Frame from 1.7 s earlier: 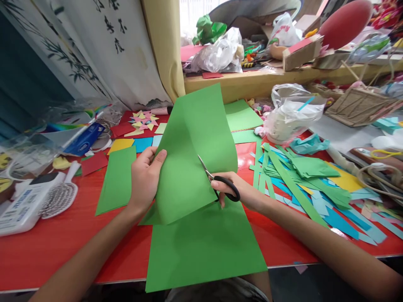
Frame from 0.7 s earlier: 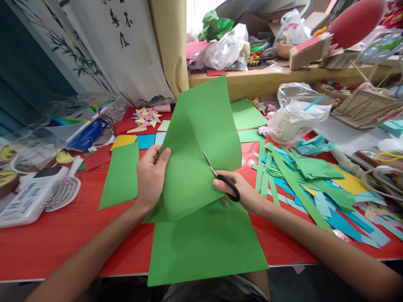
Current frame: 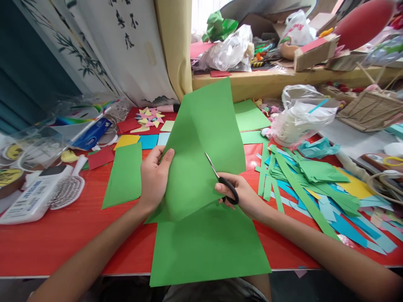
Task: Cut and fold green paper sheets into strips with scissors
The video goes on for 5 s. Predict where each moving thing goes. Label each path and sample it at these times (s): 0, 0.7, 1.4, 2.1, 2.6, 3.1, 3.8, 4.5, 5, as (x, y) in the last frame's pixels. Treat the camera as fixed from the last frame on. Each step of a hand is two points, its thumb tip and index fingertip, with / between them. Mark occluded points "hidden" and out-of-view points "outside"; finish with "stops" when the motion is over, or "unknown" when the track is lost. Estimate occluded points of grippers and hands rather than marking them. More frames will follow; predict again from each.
green paper sheet with diagonal crease: (196, 158) (199, 162) (201, 166) (202, 172) (202, 177) (205, 184) (207, 188) (212, 194) (213, 195)
black-handled scissors: (222, 181) (224, 180) (224, 179) (225, 178) (225, 178) (227, 176) (229, 175) (232, 173) (233, 173)
left hand: (174, 149)/(176, 152) (179, 153)/(182, 153) (183, 156)/(186, 157) (187, 157)/(188, 160) (189, 159)/(191, 161) (193, 163)/(193, 168) (198, 169)/(197, 175) (200, 173)/(198, 180) (201, 176)/(199, 182)
right hand: (211, 188)/(212, 184) (213, 186)/(222, 190) (212, 185)/(221, 188) (213, 185)/(220, 187) (212, 184)/(219, 186) (213, 182)/(220, 184) (216, 177)/(218, 181) (220, 173)/(224, 181) (220, 175)/(225, 180)

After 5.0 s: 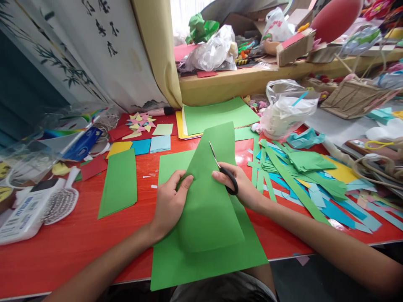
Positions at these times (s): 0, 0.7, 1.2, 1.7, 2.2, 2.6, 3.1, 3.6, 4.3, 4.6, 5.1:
green paper sheet with diagonal crease: (206, 195) (207, 199) (208, 200) (209, 201) (210, 204) (212, 206) (202, 238) (200, 239) stops
black-handled scissors: (223, 171) (225, 169) (226, 168) (227, 167) (226, 166) (228, 165) (213, 187) (209, 188) (207, 189) stops
left hand: (193, 177)/(192, 183) (195, 179)/(194, 185) (196, 180)/(195, 186) (198, 183)/(197, 187) (199, 184)/(198, 189) (200, 185)/(199, 190) (197, 172)/(195, 180) (195, 173)/(194, 182) (194, 172)/(192, 182) (196, 174)/(193, 185) (196, 175)/(192, 186)
right hand: (211, 174)/(217, 179) (211, 173)/(222, 178) (212, 172)/(225, 177) (213, 170)/(227, 176) (212, 169)/(228, 175) (214, 166)/(229, 174) (202, 192)/(213, 194) (200, 195)/(214, 198) (199, 197)/(217, 197) (199, 197)/(216, 197) (199, 193)/(213, 197)

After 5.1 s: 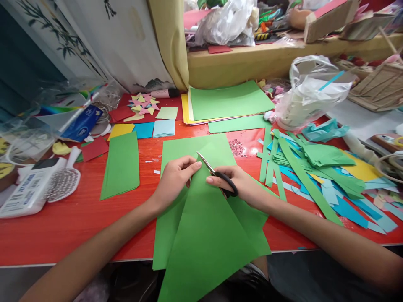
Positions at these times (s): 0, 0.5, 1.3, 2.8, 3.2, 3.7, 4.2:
green paper sheet with diagonal crease: (204, 231) (164, 200) (157, 218) (201, 213) (208, 204) (193, 185) (199, 156)
black-handled scissors: (217, 176) (239, 139) (242, 144) stops
left hand: (203, 162)/(197, 173) (168, 139)/(169, 138) (187, 162)/(182, 167) (171, 154)/(186, 155) (169, 150)/(173, 154) (167, 138)/(174, 143) (171, 139)/(164, 122)
right hand: (205, 182)/(218, 186) (237, 148)/(244, 128) (213, 176)/(211, 147) (209, 177)/(219, 180) (213, 168)/(217, 174) (226, 150)/(226, 155) (225, 152)/(222, 145)

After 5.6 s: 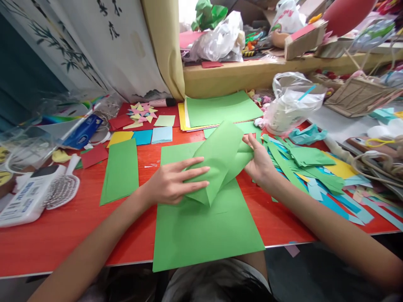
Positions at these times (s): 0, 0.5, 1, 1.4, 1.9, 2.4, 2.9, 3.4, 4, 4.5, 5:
green paper sheet with diagonal crease: (217, 164) (219, 169) (213, 233) (205, 223) (202, 228) (204, 233) (210, 237) (210, 238) (210, 240) stops
left hand: (188, 185)/(209, 187) (196, 205)/(213, 210) (201, 169)/(201, 160) (192, 160)/(191, 158) (202, 172)/(201, 160) (206, 180)/(196, 173) (200, 168)/(193, 177) (200, 168)/(192, 177) (200, 169)/(190, 178) stops

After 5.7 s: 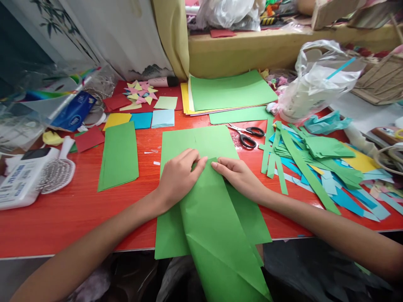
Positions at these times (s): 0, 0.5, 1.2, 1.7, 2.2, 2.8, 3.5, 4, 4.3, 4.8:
green paper sheet with diagonal crease: (219, 233) (218, 232) (239, 212) (229, 206) (228, 204) (235, 202) (228, 190) (230, 192) (225, 192) (219, 181)
left hand: (205, 159)/(195, 169) (206, 159)/(195, 170) (201, 149)/(188, 157) (197, 148)/(187, 140) (195, 144)/(189, 144) (196, 143)/(192, 147) (194, 145)/(190, 150) (193, 145)/(189, 149) (190, 140)/(187, 146) (194, 142)/(188, 150)
right hand: (212, 163)/(226, 174) (212, 163)/(226, 174) (224, 144)/(235, 156) (225, 142)/(231, 154) (227, 141)/(230, 152) (230, 138)/(233, 149) (238, 126)/(235, 125) (188, 142)/(188, 147) (189, 136)/(188, 141) (188, 123)/(187, 128)

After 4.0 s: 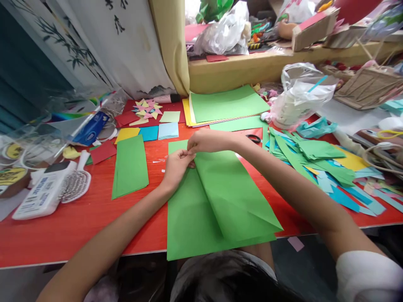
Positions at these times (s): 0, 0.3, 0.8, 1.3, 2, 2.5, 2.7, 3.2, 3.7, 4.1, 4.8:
green paper sheet with diagonal crease: (233, 195) (229, 195) (222, 184) (218, 174) (225, 113) (191, 132) (180, 130) (195, 143) (204, 160) (214, 191) (224, 198)
left hand: (197, 153)/(193, 156) (194, 149)/(192, 154) (198, 150)/(193, 158) (199, 150)/(191, 158) (197, 152)/(184, 159) (177, 132)/(181, 141) (181, 137)/(178, 129) (189, 140)/(188, 140) (178, 136)/(174, 127) (198, 151)/(190, 145) (202, 161)/(203, 153)
right hand: (193, 151)/(193, 155) (193, 146)/(192, 150) (192, 134)/(192, 138) (192, 123)/(191, 128) (234, 61)/(229, 70) (169, 165)/(171, 171) (177, 183)/(191, 181) (200, 119)/(204, 124) (202, 133)/(208, 138) (215, 162)/(217, 164) (223, 152)/(218, 155)

